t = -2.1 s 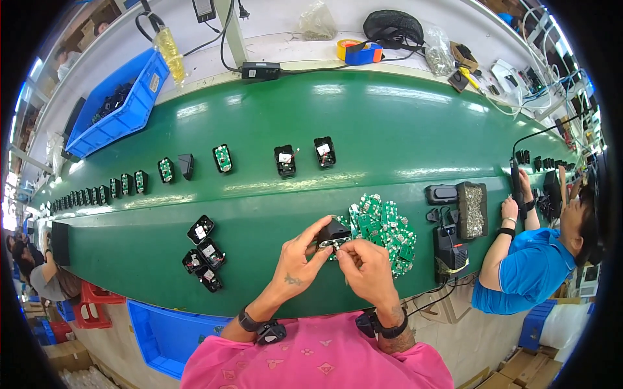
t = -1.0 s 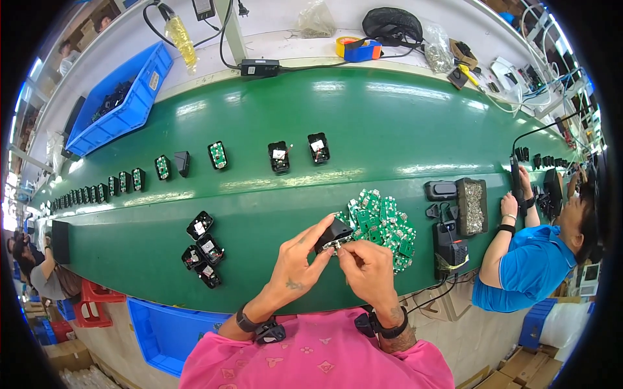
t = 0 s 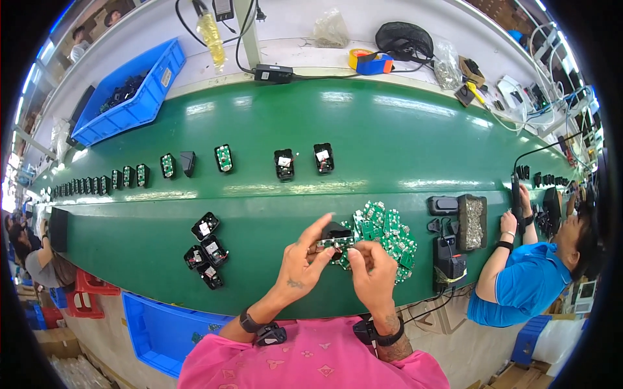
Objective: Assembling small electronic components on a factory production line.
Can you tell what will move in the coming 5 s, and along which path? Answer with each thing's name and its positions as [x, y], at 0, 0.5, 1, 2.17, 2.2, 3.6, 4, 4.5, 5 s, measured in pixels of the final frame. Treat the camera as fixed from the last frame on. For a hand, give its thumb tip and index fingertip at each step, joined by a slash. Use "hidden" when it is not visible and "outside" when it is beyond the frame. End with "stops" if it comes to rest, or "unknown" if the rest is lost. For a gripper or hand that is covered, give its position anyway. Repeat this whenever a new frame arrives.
black plastic housing: [336, 232] [339, 238] [345, 246] [348, 242] [347, 242] [344, 271] [347, 240] [345, 243] [370, 240]
green circuit board: [338, 242] [335, 251] [356, 255] [347, 243] [346, 243] hidden [347, 240] hidden hidden
left hand: [332, 253]/[329, 220] [336, 262]/[335, 221] [340, 268]/[348, 231] [335, 257]/[343, 230] [336, 255]/[342, 230] [337, 272]/[343, 252] [336, 232]/[340, 218] [335, 236]/[339, 223] [270, 209]/[292, 213]
right hand: [350, 252]/[354, 250] [347, 257]/[353, 255] [369, 252]/[366, 248] [350, 252]/[357, 258] [349, 252]/[356, 258] [341, 273]/[347, 259] [353, 235]/[348, 233] [354, 236]/[341, 243] [371, 239]/[351, 227]

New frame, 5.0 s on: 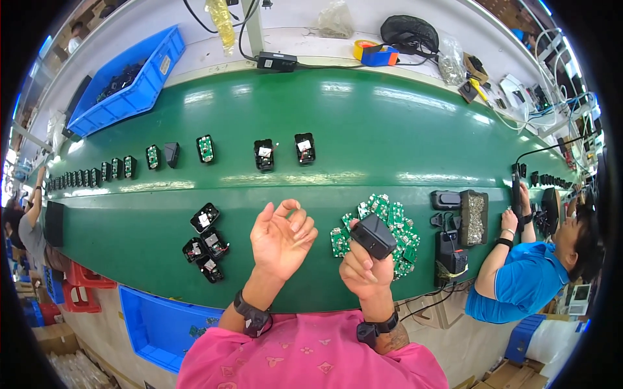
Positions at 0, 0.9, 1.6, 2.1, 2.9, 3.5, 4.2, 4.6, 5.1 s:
black plastic housing: [374, 236] [332, 244] [274, 219] [222, 149] stops
green circuit board: hidden [331, 251] [276, 219] [223, 148] stops
black plastic housing: [264, 155] [264, 155] [264, 155] [263, 159] [261, 166] [297, 267] [310, 263] [331, 266] [326, 255]
left hand: [268, 202]/[293, 206] [317, 255]/[329, 221] [211, 181]/[203, 152] [184, 161]/[175, 144] [215, 211]/[208, 192] [295, 264]/[299, 245] [316, 261]/[314, 261] [340, 254]/[339, 264] [338, 259]/[339, 246]
right hand: [373, 234]/[353, 222] [337, 253]/[344, 225] [291, 218]/[285, 196] [233, 149]/[233, 134] [268, 180]/[260, 148] [309, 274]/[314, 253] [351, 225]/[356, 220] [352, 244]/[358, 229] [352, 258]/[348, 250]

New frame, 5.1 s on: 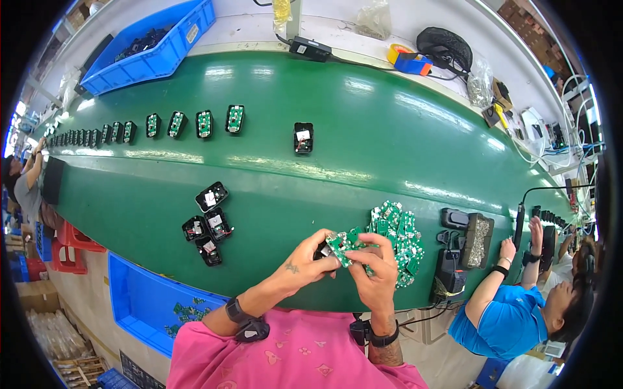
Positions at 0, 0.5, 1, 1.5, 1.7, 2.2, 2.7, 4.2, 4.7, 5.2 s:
black plastic housing: [326, 253] [340, 246] [340, 247] [345, 244] [344, 254] [348, 253] [336, 234] [350, 243] [350, 244] [341, 225]
green circuit board: [344, 246] [344, 251] [344, 251] [348, 251] [345, 260] [344, 264] [345, 247] [349, 243] [350, 243] [341, 223]
left hand: [339, 259]/[340, 245] [338, 254]/[342, 228] [339, 257]/[346, 232] [339, 259]/[353, 225] [338, 268]/[356, 234] [340, 270]/[359, 238] [337, 254]/[344, 219] [340, 247]/[347, 227] [340, 240]/[348, 227] [334, 223]/[339, 206]
right hand: [352, 260]/[351, 252] [357, 262]/[353, 253] [355, 256]/[352, 245] [355, 262]/[356, 260] [355, 272]/[358, 272] [353, 276]/[355, 276] [359, 253]/[357, 256] [348, 254]/[352, 269] [351, 246]/[359, 224] [348, 224]/[352, 207]

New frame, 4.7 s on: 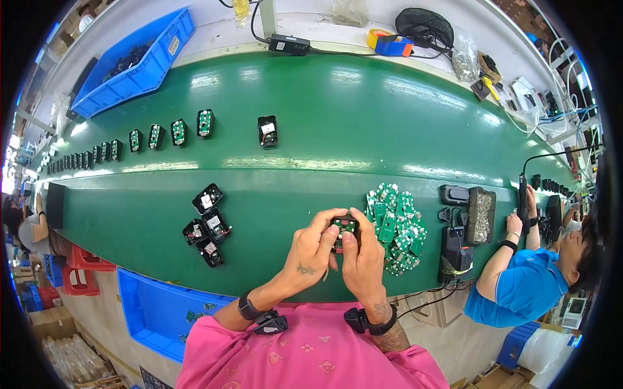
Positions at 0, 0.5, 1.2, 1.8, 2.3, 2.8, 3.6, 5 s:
black plastic housing: [344, 231] [333, 213] [295, 132] stops
green circuit board: [344, 230] [333, 211] [295, 131] stops
black plastic housing: [268, 131] [268, 131] [273, 161] [318, 235] [318, 236] [334, 224] [341, 224] [362, 235]
green circuit board: hidden hidden hidden hidden hidden [404, 222] [407, 234] [356, 240]
left hand: [335, 228]/[342, 214] [328, 211]/[332, 194] [291, 174]/[267, 142] [318, 250]/[321, 223] [323, 252]/[323, 249] [341, 235]/[341, 238] [349, 233]/[349, 235] [355, 249]/[362, 221]
right hand: [347, 233]/[353, 209] [342, 211]/[345, 193] [307, 148]/[317, 144] [319, 244]/[324, 251] [354, 249]/[364, 238] [399, 239]/[406, 228] [411, 238]/[409, 238] [363, 250]/[357, 242]

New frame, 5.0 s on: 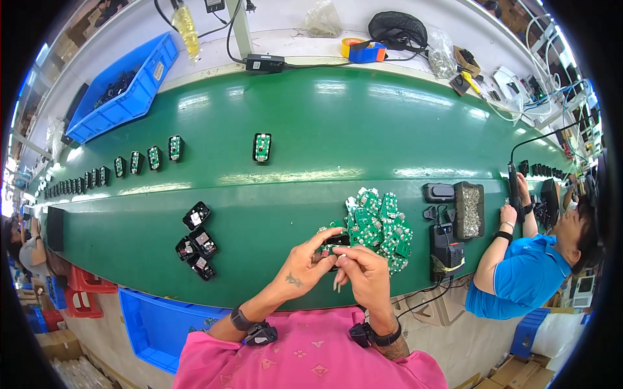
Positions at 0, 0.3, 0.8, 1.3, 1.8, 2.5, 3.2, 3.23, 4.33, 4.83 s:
black plastic housing: [335, 244] [332, 243] [332, 243] [331, 240] [333, 240] [315, 231] [317, 239] [315, 238] [334, 236] [324, 236]
green circuit board: [333, 250] [331, 249] [330, 249] [333, 248] [336, 254] [319, 242] [336, 241] [334, 239] [334, 236] [324, 235]
left hand: [333, 259]/[338, 231] [330, 256]/[335, 228] [328, 257]/[334, 229] [328, 256]/[337, 225] [328, 261]/[343, 232] [312, 249]/[316, 224] [311, 255]/[315, 221] [311, 253]/[315, 221] [321, 234]/[324, 220] [318, 234]/[322, 220]
right hand: [340, 260]/[333, 252] [338, 260]/[331, 252] [334, 260]/[330, 253] [342, 258]/[344, 259] [345, 263]/[347, 266] [328, 249]/[333, 249] [331, 249]/[332, 259] [331, 248]/[331, 258] [337, 245]/[342, 223] [328, 236]/[329, 215]

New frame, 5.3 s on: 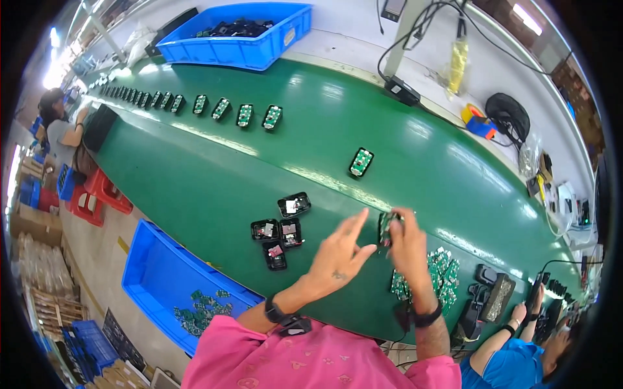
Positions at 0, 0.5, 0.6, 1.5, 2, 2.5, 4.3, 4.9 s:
black plastic housing: [388, 230] [395, 165] stops
green circuit board: [387, 230] [396, 164] stops
black plastic housing: [294, 204] [304, 199] [311, 192] [367, 289] [377, 283] [381, 296] [417, 283] [419, 285]
left hand: [370, 243]/[367, 219] [310, 209]/[299, 186] [316, 208]/[311, 182] [369, 313]/[371, 273] [369, 292]/[385, 276] [385, 297]/[383, 296] [408, 294]/[422, 271] [409, 296]/[427, 274]
right hand: [396, 221]/[396, 209] [406, 165]/[414, 160] [401, 176]/[409, 171] [374, 290]/[374, 294] [377, 293]/[383, 294] [430, 303]/[445, 298] [417, 300]/[418, 292] [423, 297]/[419, 297]

